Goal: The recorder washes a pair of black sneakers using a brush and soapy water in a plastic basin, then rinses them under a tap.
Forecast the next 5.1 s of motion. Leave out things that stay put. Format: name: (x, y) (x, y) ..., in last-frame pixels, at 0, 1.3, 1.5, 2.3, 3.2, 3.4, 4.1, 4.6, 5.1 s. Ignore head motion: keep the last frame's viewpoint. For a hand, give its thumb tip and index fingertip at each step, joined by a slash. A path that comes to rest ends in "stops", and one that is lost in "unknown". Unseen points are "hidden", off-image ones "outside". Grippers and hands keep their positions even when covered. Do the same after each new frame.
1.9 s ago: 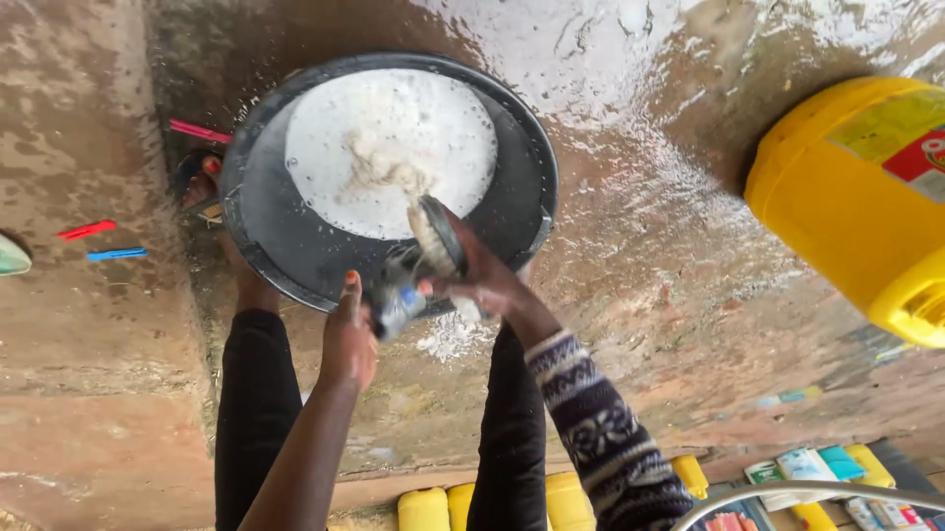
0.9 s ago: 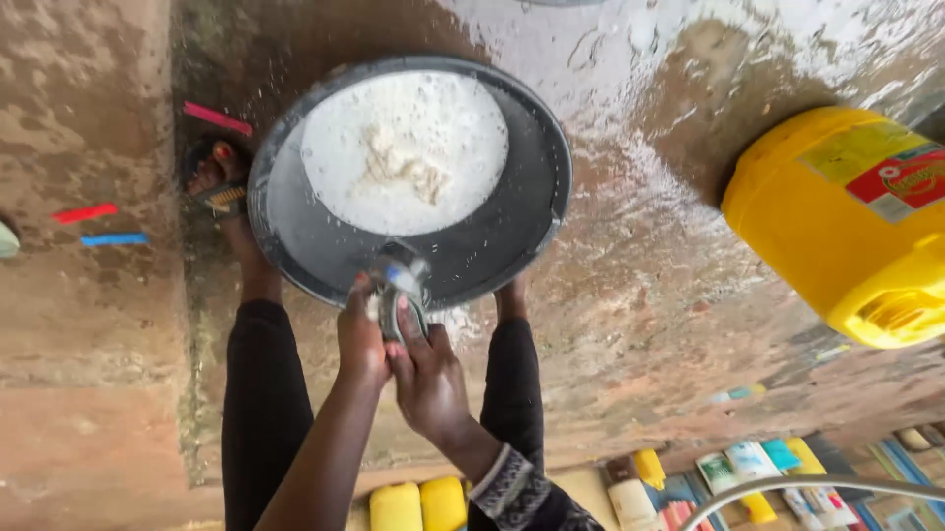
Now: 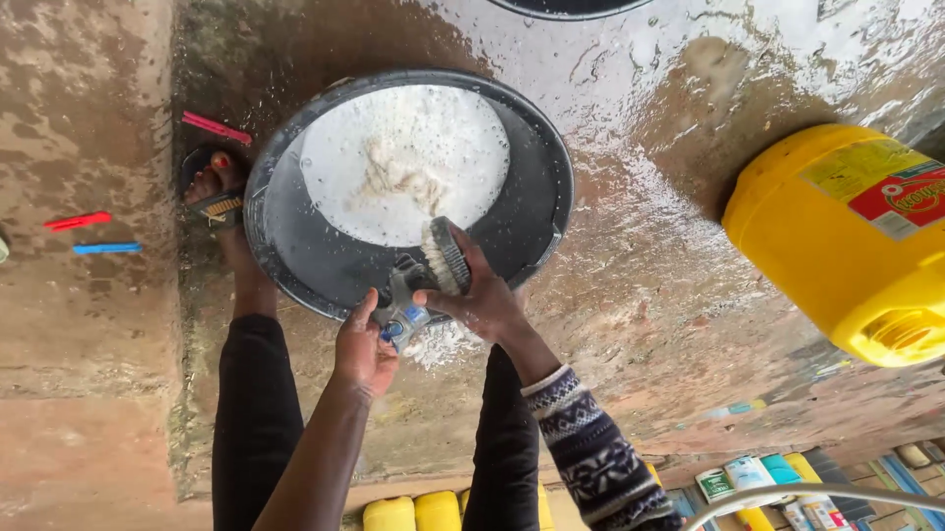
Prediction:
black and grey sneaker: (408, 295) (373, 230) (412, 253) (353, 214) (455, 263) (459, 270) (424, 271) (409, 266) (372, 262)
grey scrubbing brush: (446, 257) (489, 260) (469, 229) (403, 257) (480, 185) (484, 198) (478, 248) (432, 253) (376, 296)
left hand: (370, 290)/(396, 293) (390, 280)/(389, 305) (397, 286)/(403, 289) (377, 265)/(387, 259) (429, 318)/(441, 301) (434, 334)/(442, 328) (404, 293)/(421, 269) (403, 281)/(417, 270) (365, 279)/(388, 270)
right hand: (422, 296)/(452, 222) (493, 271)/(509, 234) (438, 300)/(451, 269) (440, 246)/(454, 222) (504, 231)/(477, 154) (478, 285)/(481, 168) (459, 298)/(462, 284) (436, 294)/(440, 255) (388, 299)/(398, 255)

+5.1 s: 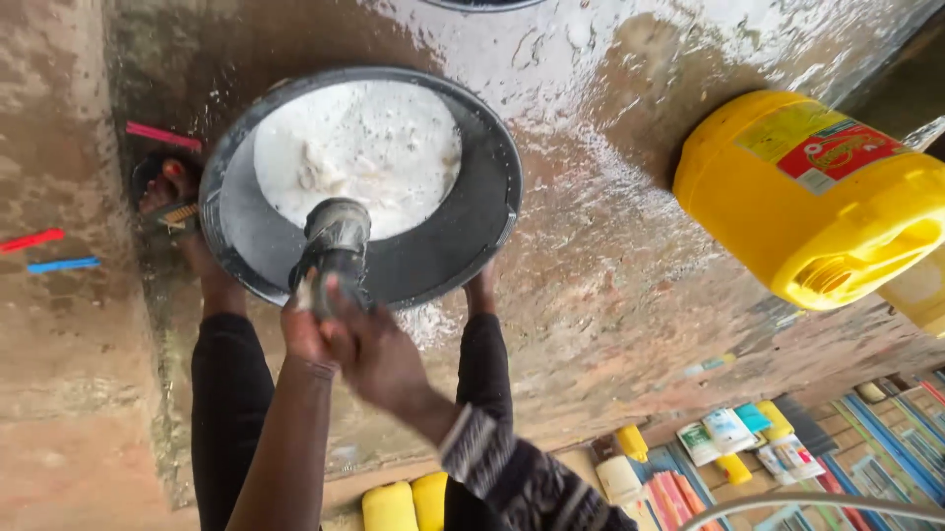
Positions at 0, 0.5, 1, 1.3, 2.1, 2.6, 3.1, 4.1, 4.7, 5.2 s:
black and grey sneaker: (332, 254) (328, 234) (332, 238) (328, 245) (322, 239) (325, 239) (329, 234) (335, 237) (351, 234) (366, 256)
grey scrubbing brush: (337, 288) (466, 215) hidden hidden hidden hidden hidden hidden hidden hidden
frayed whitish washing cloth: hidden hidden hidden hidden hidden (368, 135) (519, 211) (467, 263) (505, 245) (401, 222)
left hand: (326, 272)/(349, 261) (290, 269)/(308, 242) (293, 273)/(303, 242) (289, 275)/(305, 243) (282, 280)/(298, 246) (283, 282)/(300, 251) (288, 274)/(310, 250) (293, 273)/(317, 251) (310, 270)/(328, 250) (376, 287)/(376, 275)
right hand: (349, 289)/(357, 244) (438, 174)/(442, 139) (387, 170)/(383, 164) (411, 157)/(418, 154) (396, 72)/(449, 58) (391, 107)/(366, 107) (534, 216)/(544, 194) (474, 281)/(439, 244) (512, 228)/(496, 242) (414, 216)/(413, 196)

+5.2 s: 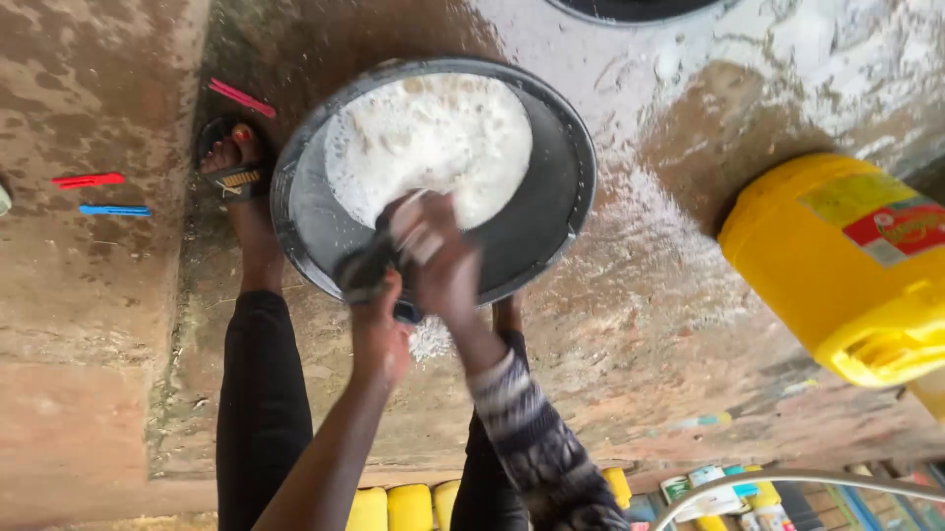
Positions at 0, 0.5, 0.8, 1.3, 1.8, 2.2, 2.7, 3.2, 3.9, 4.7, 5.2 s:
black and grey sneaker: (381, 263) (400, 258) (384, 287) (416, 332) (431, 359) (416, 376) (413, 387) (382, 319) (363, 297) (366, 286) (408, 252)
frayed whitish washing cloth: (419, 233) (369, 311) (440, 272) (411, 282) (430, 259) (390, 282) (393, 306) (438, 299) (366, 281) (426, 297) (428, 308)
left hand: (388, 293)/(388, 282) (379, 300)/(385, 293) (413, 316)/(415, 318) (394, 307)/(418, 309) (404, 302)/(422, 320) (388, 302)/(403, 303) (395, 320)/(413, 317) (385, 296)/(422, 296) (372, 286)/(398, 282) (360, 279)/(383, 277) (342, 271)/(386, 260)
right hand: (433, 228)/(433, 209) (362, 305)/(348, 299) (430, 250)/(413, 231) (423, 282)/(408, 248) (437, 266)/(434, 236) (403, 295)/(395, 273) (413, 315)/(398, 299) (431, 308)/(411, 289) (377, 281)/(377, 257) (397, 330)/(397, 294) (416, 308)/(426, 281)

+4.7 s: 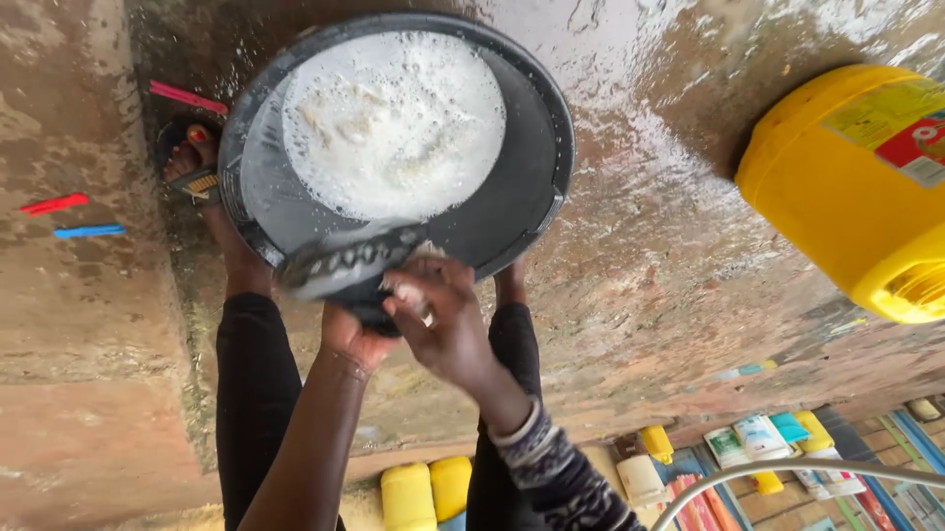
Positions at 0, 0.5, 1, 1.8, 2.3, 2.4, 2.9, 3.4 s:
black and grey sneaker: (357, 271) (396, 234) (398, 245) (370, 242) (380, 243) (387, 256) (379, 242) (376, 244)
frayed whitish washing cloth: (419, 280) (423, 293) (424, 208) hidden hidden hidden (509, 262) (516, 267)
left hand: (350, 265)/(374, 261) (326, 261)/(373, 245) (370, 280)/(394, 286) (358, 287)/(374, 282) (357, 291)/(373, 268) (357, 294)/(374, 262) (344, 295)/(355, 254) (337, 302)/(358, 258)
right hand: (392, 317)/(388, 281) (410, 293)/(418, 265) (422, 233)/(426, 187) (435, 154)/(439, 116) (447, 139)/(469, 112) (426, 168)/(439, 140) (530, 268)/(506, 233) (544, 230)/(521, 231)

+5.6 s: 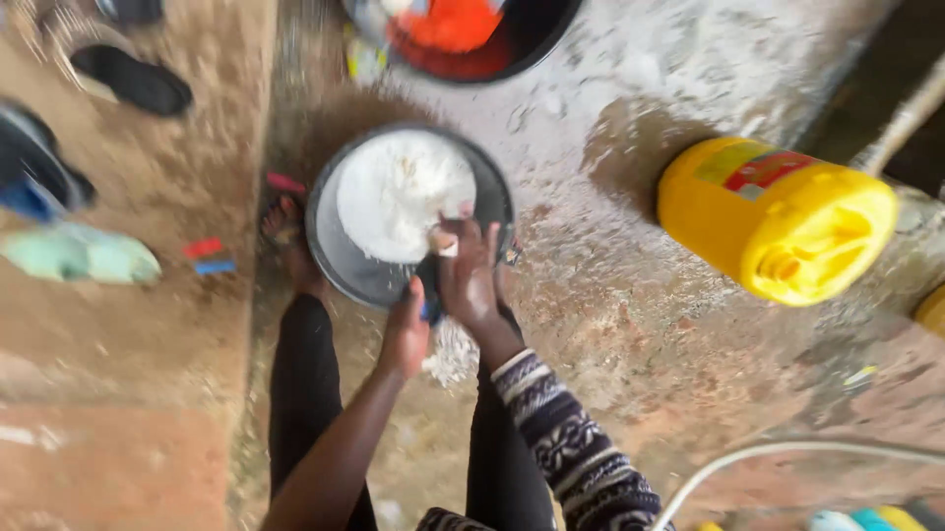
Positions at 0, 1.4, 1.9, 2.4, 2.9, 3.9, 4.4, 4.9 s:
black and grey sneaker: (428, 286) (563, 309) (540, 262) outside outside hidden (594, 195) hidden
frayed whitish washing cloth: (444, 242) outside (598, 505) outside hidden hidden hidden outside
left hand: (410, 290)/(429, 275) (536, 375)/(574, 305) (515, 322)/(568, 274) outside/(760, 519) outside unknown
right hand: (439, 255)/(442, 228) outside (806, 360)/outside outside unknown

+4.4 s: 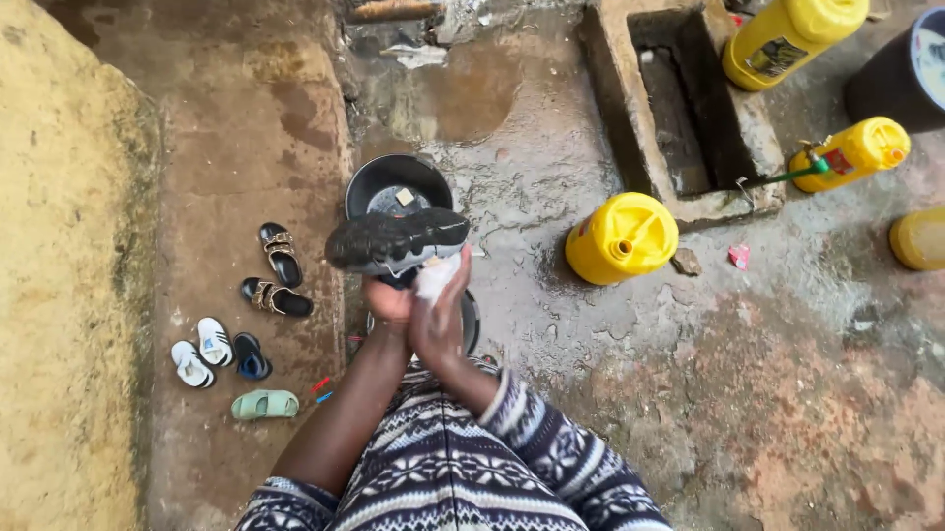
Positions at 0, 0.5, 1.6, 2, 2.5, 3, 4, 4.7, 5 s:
black and grey sneaker: (396, 243) (385, 260) (369, 281) (394, 278) (396, 280) (392, 281) (413, 269) (435, 280) (438, 278)
frayed whitish washing cloth: (436, 276) (459, 221) (418, 265) (494, 270) (443, 304) (437, 282) (439, 278) (486, 254) (484, 267)
left hand: (361, 248)/(385, 225) (372, 260)/(389, 237) (365, 253)/(410, 236) (371, 263)/(407, 247) (370, 264)/(410, 252) (367, 275)/(395, 260) (399, 267)/(421, 261) (404, 275)/(426, 266) (401, 272)/(421, 269)
right hand: (418, 293)/(456, 250) (457, 228)/(448, 226) (418, 254)/(424, 214) (484, 263)/(505, 231) (439, 296)/(443, 272) (435, 295)/(430, 257) (436, 268)/(439, 247) (471, 246)/(474, 233) (457, 276)/(480, 238)

